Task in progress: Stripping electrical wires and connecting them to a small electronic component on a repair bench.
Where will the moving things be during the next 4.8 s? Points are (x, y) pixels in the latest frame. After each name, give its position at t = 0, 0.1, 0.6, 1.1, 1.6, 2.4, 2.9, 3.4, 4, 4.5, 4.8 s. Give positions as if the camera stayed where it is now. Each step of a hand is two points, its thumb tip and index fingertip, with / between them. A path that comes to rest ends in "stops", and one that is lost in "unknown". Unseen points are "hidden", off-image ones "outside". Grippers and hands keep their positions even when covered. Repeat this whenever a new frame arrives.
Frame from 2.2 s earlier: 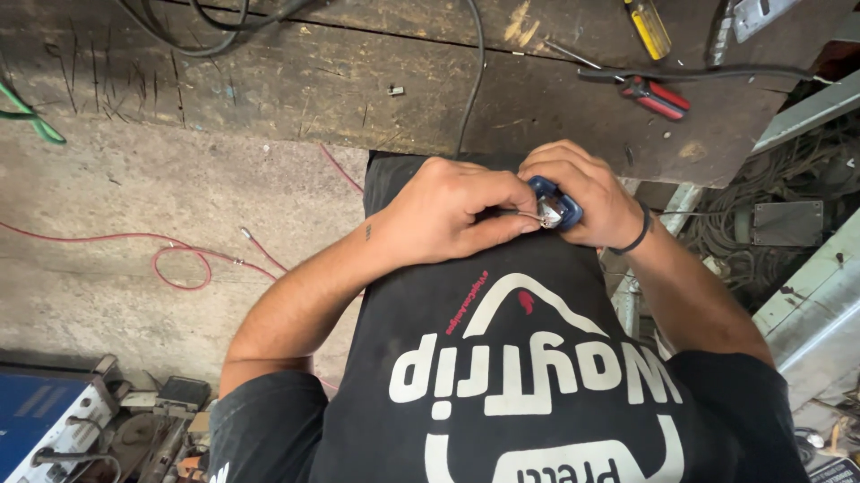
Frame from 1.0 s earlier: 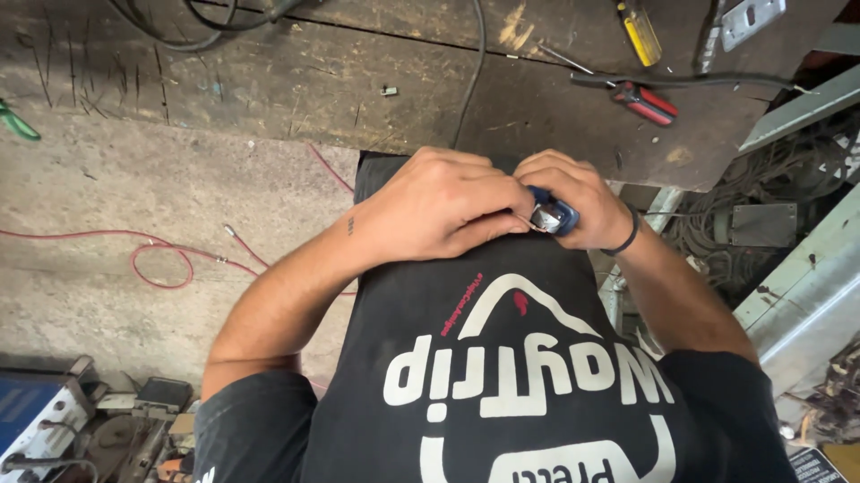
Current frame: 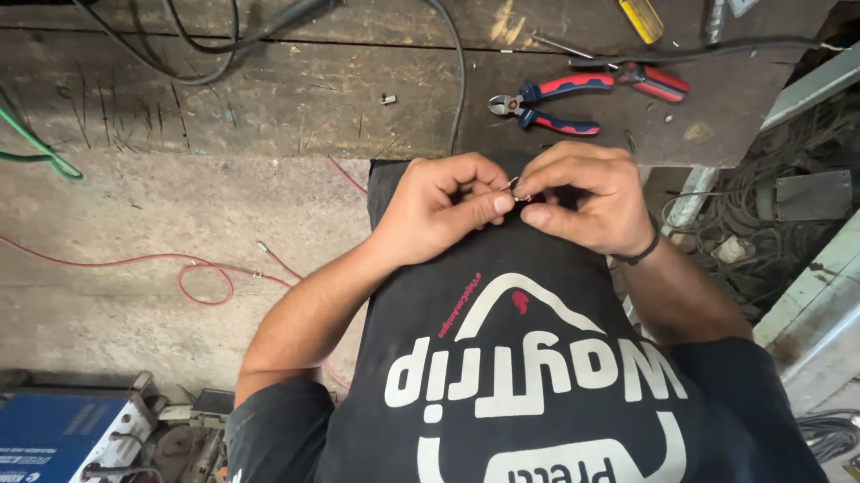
black power cord with stripped ends: (461, 60) (463, 62) (458, 64) (464, 62) (475, 64) (485, 53) (494, 44) (481, 48) (491, 41) (495, 42) (487, 43)
left hand: (509, 201)/(511, 196) (510, 208)/(511, 199) (512, 214)/(516, 210) (513, 205)/(512, 203) (520, 213)/(521, 209) (524, 210)/(528, 207) (528, 200)/(534, 195) (525, 195)/(528, 190) (504, 225)/(528, 193) (521, 208)/(529, 192) (521, 206)/(529, 196)
right hand: (518, 217)/(521, 193) (519, 209)/(525, 197) (542, 182)/(550, 195) (529, 199)/(533, 194) (567, 196)/(568, 179) (534, 236)/(542, 205) (533, 203)/(535, 200) (550, 194)/(554, 198) (552, 195)/(529, 201) (537, 201)/(538, 194) (539, 184)/(532, 200)

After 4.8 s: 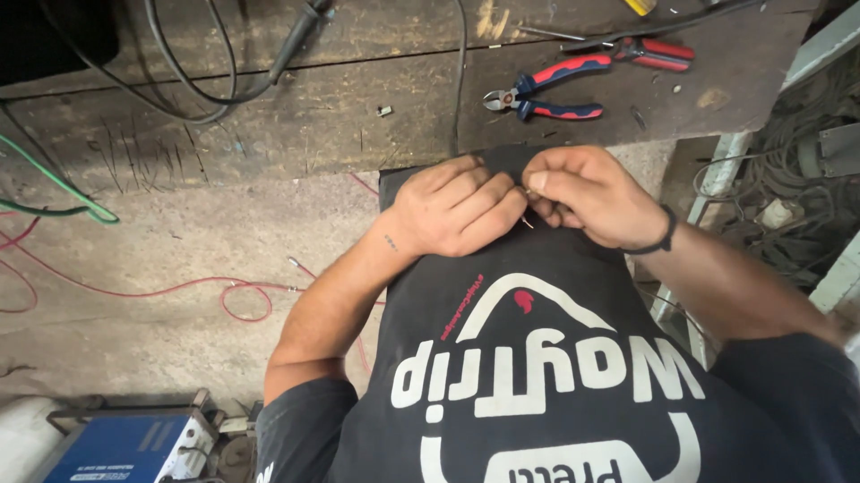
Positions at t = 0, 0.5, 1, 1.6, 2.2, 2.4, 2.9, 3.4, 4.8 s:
left hand: (512, 206)/(521, 194) (506, 197)/(518, 182) (489, 201)/(503, 181) (497, 191)/(507, 183) (493, 190)/(506, 172) (497, 198)/(504, 182) (491, 181)/(497, 169) (504, 172)/(510, 163) (514, 185)/(516, 179)
right hand: (536, 178)/(532, 195) (529, 190)/(546, 178) (532, 198)/(547, 149) (540, 176)/(545, 201) (525, 184)/(529, 178) (530, 168)/(530, 192) (512, 176)/(519, 167) (511, 183)/(525, 184) (525, 185)/(528, 185)

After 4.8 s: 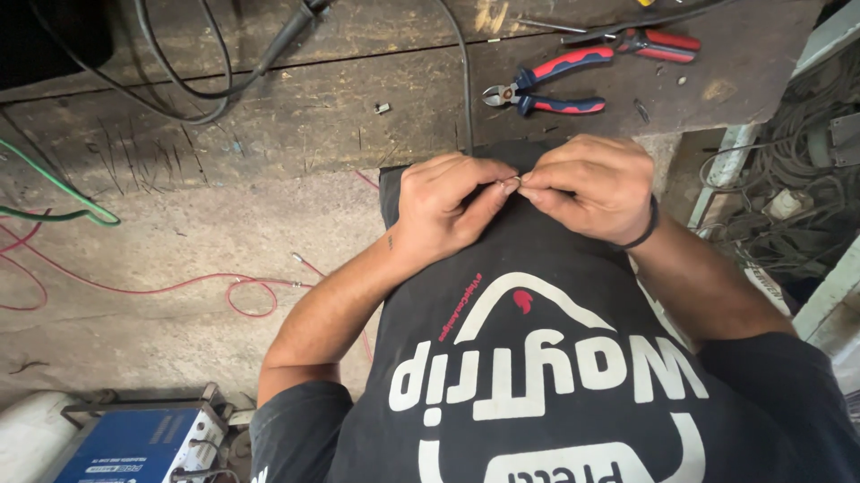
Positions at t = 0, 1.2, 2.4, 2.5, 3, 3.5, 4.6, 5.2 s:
left hand: (512, 185)/(514, 178) (517, 182)/(519, 176) (520, 185)/(523, 176) (521, 186)/(524, 177) (522, 183)/(524, 177) (521, 188)/(523, 182) (523, 189)/(525, 180) (526, 193)/(533, 190)
right hand: (523, 184)/(527, 183) (521, 190)/(528, 186) (544, 189)/(558, 169) (537, 187)/(549, 176) (530, 182)/(536, 171) (524, 188)/(535, 175) (530, 193)/(542, 179) (538, 182)/(549, 189)

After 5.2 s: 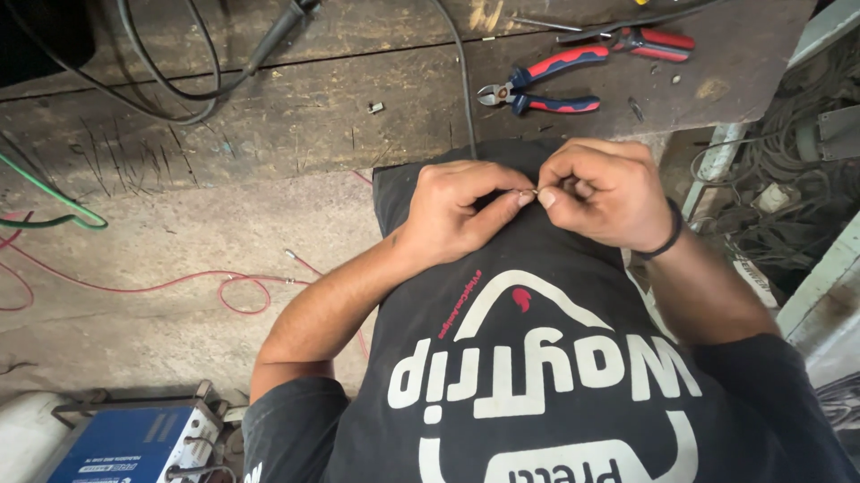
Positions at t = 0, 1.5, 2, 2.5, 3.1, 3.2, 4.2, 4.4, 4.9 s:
black power cord with stripped ends: (458, 44) (452, 5) (467, 3) (460, 8) (462, 17) (455, 12) (467, 54) (472, 59) (480, 27)
left hand: (527, 194)/(534, 191) (531, 188)/(533, 174) (530, 188)/(528, 168) (521, 184)/(520, 168) (512, 179)/(517, 172) (512, 179)/(516, 173) (555, 166)/(559, 153) (571, 155)/(573, 142) (585, 135)/(587, 132)
right hand: (538, 182)/(548, 189) (567, 171)/(564, 177) (541, 172)/(547, 156) (540, 176)/(547, 156) (552, 176)/(549, 165) (556, 174)/(555, 158) (580, 157)/(579, 153) (603, 123)/(592, 119) (596, 131)/(591, 123)

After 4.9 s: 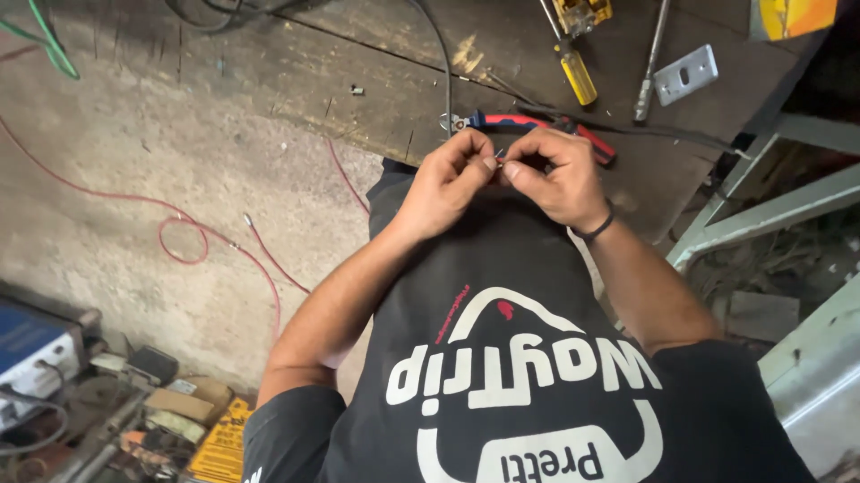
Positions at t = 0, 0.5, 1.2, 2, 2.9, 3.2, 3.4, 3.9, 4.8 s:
red and blue cutting pliers: (494, 126) (494, 126) (494, 126) (552, 154) (481, 180) (479, 184) (476, 184) (469, 191) (563, 210)
black power cord with stripped ends: (439, 40) (433, 5) (435, 9) outside outside outside outside outside (406, 12)
left hand: (491, 160)/(495, 160) (483, 158)/(486, 157) (459, 158)/(463, 162) (446, 161)/(462, 154) (445, 183)/(453, 186) (447, 196)/(455, 187) (445, 193)/(450, 192) (435, 202)/(440, 206) (380, 196)/(391, 207)
right hand: (505, 165)/(504, 159) (498, 156)/(502, 154) (497, 171)/(513, 136) (521, 176)/(527, 128) (480, 176)/(476, 139) (478, 170)/(473, 152) (470, 163)/(474, 143) (453, 163)/(472, 146) (542, 210)/(577, 198)

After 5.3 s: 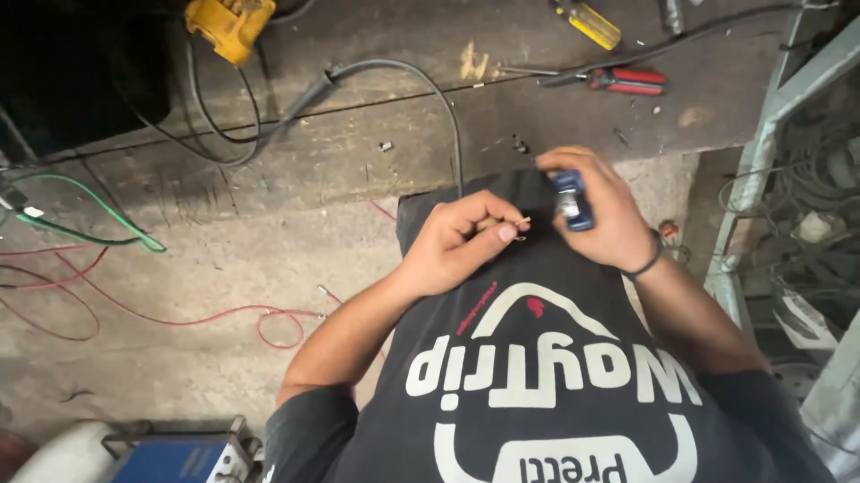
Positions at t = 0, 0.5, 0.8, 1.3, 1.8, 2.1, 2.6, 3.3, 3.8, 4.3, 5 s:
red and blue cutting pliers: (572, 200) (548, 206) (550, 207) (591, 167) (570, 118) stops
black power cord with stripped ends: (418, 71) (415, 72) (414, 72) (420, 75) (419, 81) (419, 86) (435, 95) (445, 80) (441, 65) (427, 55) (406, 55)
left hand: (512, 230)/(522, 224) (513, 227)/(524, 223) (517, 228)/(527, 224) (519, 233)/(529, 229) (514, 221)/(519, 230) (513, 224)/(512, 231) (502, 229)/(492, 233) (497, 233)/(501, 231) (488, 227)/(483, 226) (426, 186)/(444, 160) (288, 93)/(274, 45)
right hand: (559, 218)/(545, 163) (540, 213)/(519, 178) (525, 205)/(528, 190) (551, 175)/(549, 158) (535, 191)/(540, 191) (526, 214)/(529, 216) (533, 207)/(533, 203) (551, 211)/(556, 206) (506, 207)/(509, 210) (455, 206)/(451, 150) (395, 184)/(395, 177)

